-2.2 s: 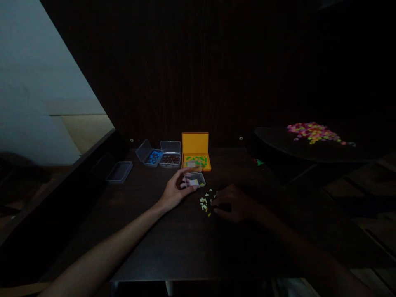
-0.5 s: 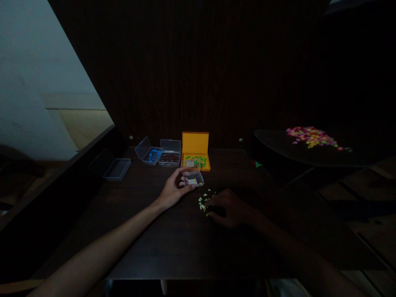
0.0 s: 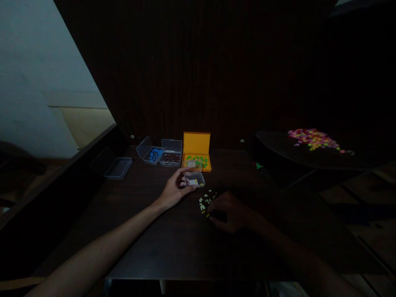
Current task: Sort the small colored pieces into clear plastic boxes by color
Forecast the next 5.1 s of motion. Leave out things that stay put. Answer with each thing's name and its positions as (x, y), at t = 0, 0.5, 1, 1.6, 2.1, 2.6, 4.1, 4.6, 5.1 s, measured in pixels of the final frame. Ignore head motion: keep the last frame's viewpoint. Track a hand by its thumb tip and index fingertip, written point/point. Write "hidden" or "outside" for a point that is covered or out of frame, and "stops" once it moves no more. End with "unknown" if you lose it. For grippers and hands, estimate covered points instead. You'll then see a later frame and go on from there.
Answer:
small clear plastic box with white label: (195, 177) (195, 177) (195, 178) (195, 179) (200, 184) (201, 188) (197, 183) (202, 188) (201, 188)
pinch of small yellow pieces: (208, 215) (207, 215) hidden hidden (208, 193) (207, 196) (204, 188) (207, 196) (209, 194)
left hand: (196, 187)/(191, 171) (197, 188)/(192, 171) (197, 188)/(192, 172) (197, 189)/(192, 171) (200, 197)/(197, 177) (202, 203)/(201, 180) (200, 193)/(195, 175) (202, 200)/(201, 179) (202, 200)/(200, 179)
right hand: (213, 219)/(209, 216) (212, 220)/(208, 219) (212, 217)/(209, 219) (215, 219)/(210, 218) (212, 191)/(211, 192) (208, 192)/(208, 191) (214, 211)/(210, 214) (211, 191)/(207, 190) (217, 185)/(212, 185)

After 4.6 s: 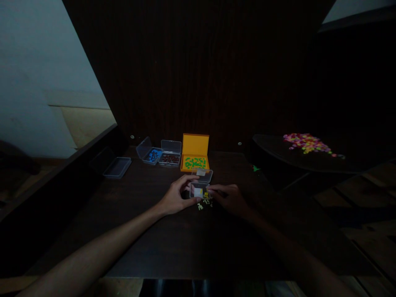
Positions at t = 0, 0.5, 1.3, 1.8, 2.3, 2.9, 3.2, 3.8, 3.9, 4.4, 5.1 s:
small clear plastic box with white label: (200, 187) (200, 187) (145, 144) (121, 142) (128, 145) (131, 148) stops
larger clear hinged plastic box: (115, 166) (115, 166) (115, 166) (115, 166) (115, 166) (115, 166) (115, 166) (116, 167) (114, 169) (116, 176) (115, 178)
pinch of small yellow pieces: (206, 196) (207, 194) (158, 145) (133, 141) (135, 146) hidden hidden hidden hidden hidden hidden
left hand: (201, 200)/(200, 179) (200, 200)/(199, 179) (153, 153)/(135, 148) (130, 147)/(125, 147) (132, 153)/(128, 149) (136, 156)/(133, 156) (138, 158)/(132, 156) (123, 179)/(117, 176) (122, 183)/(117, 183) (121, 192)/(116, 188) (121, 189)/(111, 183)
right hand: (210, 191)/(206, 190) (215, 185)/(211, 185) (220, 180)/(218, 185) (218, 182)/(217, 188) (218, 183)/(218, 190) (218, 183)/(218, 191) (217, 184)/(218, 192) (217, 185)/(217, 192) (217, 185)/(217, 192) (216, 187)/(210, 187) (215, 190)/(208, 189)

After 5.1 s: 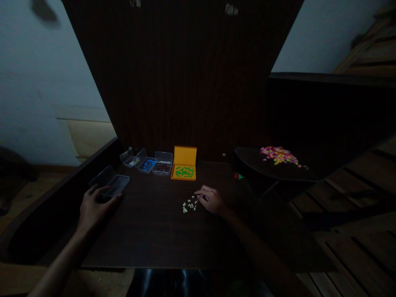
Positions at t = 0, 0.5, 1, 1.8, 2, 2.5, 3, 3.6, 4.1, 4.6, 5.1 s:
larger clear hinged plastic box: (113, 185) (134, 175) (184, 172) (182, 175) (182, 177) (179, 178) stops
left hand: (119, 194)/(110, 189) (139, 190)/(128, 174) (182, 186)/(178, 168) (182, 188)/(178, 171) (182, 190)/(179, 172) stops

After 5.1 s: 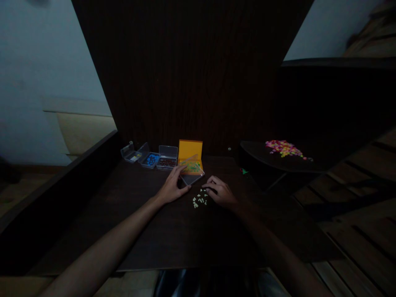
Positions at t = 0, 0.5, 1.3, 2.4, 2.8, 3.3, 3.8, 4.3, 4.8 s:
right hand: (206, 190)/(201, 188) (201, 213)/(195, 196) (205, 210)/(199, 187) (204, 201)/(198, 194) (204, 200)/(199, 191) (204, 199)/(203, 199) (206, 190)/(205, 192) (208, 187)/(205, 188) (204, 198)/(205, 195)

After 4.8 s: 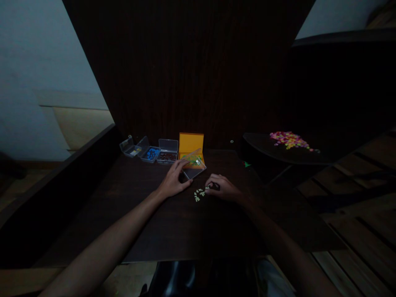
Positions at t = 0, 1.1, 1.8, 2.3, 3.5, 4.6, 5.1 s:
larger clear hinged plastic box: (193, 167) (193, 168) (202, 177) (206, 183) (190, 165) (202, 178) (204, 181)
pinch of small pale green pieces: (207, 189) (207, 188) (208, 182) (206, 183) hidden (202, 179) (202, 182)
left hand: (191, 180)/(191, 163) (191, 180)/(191, 163) (201, 191)/(201, 171) (205, 198)/(208, 175) (192, 177)/(187, 160) (199, 193)/(200, 172) (199, 197)/(204, 175)
right hand: (206, 192)/(206, 189) (207, 185)/(207, 189) (212, 174)/(212, 176) (208, 180)/(207, 183) (209, 186)/(203, 182) (212, 177)/(209, 180) (208, 181)/(206, 183)

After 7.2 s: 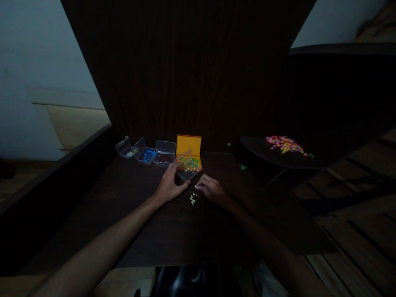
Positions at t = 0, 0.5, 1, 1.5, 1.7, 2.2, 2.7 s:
larger clear hinged plastic box: (187, 169) (192, 175) (197, 181) (195, 178) (192, 174) (188, 169) (188, 170)
pinch of small pale green pieces: (188, 171) (192, 175) (196, 181) (194, 178) (190, 174) (187, 171) (187, 172)
pinch of small pale green pieces: (196, 186) (201, 178) (200, 180) (203, 181) (198, 175) (195, 172) (195, 173)
left hand: (188, 181)/(184, 165) (191, 188)/(190, 170) (194, 195)/(197, 174) (193, 191)/(193, 171) (191, 185)/(188, 167) (188, 182)/(184, 165) (189, 182)/(184, 165)
right hand: (197, 187)/(197, 189) (203, 180)/(201, 181) (203, 179)/(201, 179) (208, 176)/(203, 173) (208, 181)/(204, 180) (200, 191)/(197, 191) (194, 200)/(189, 193)

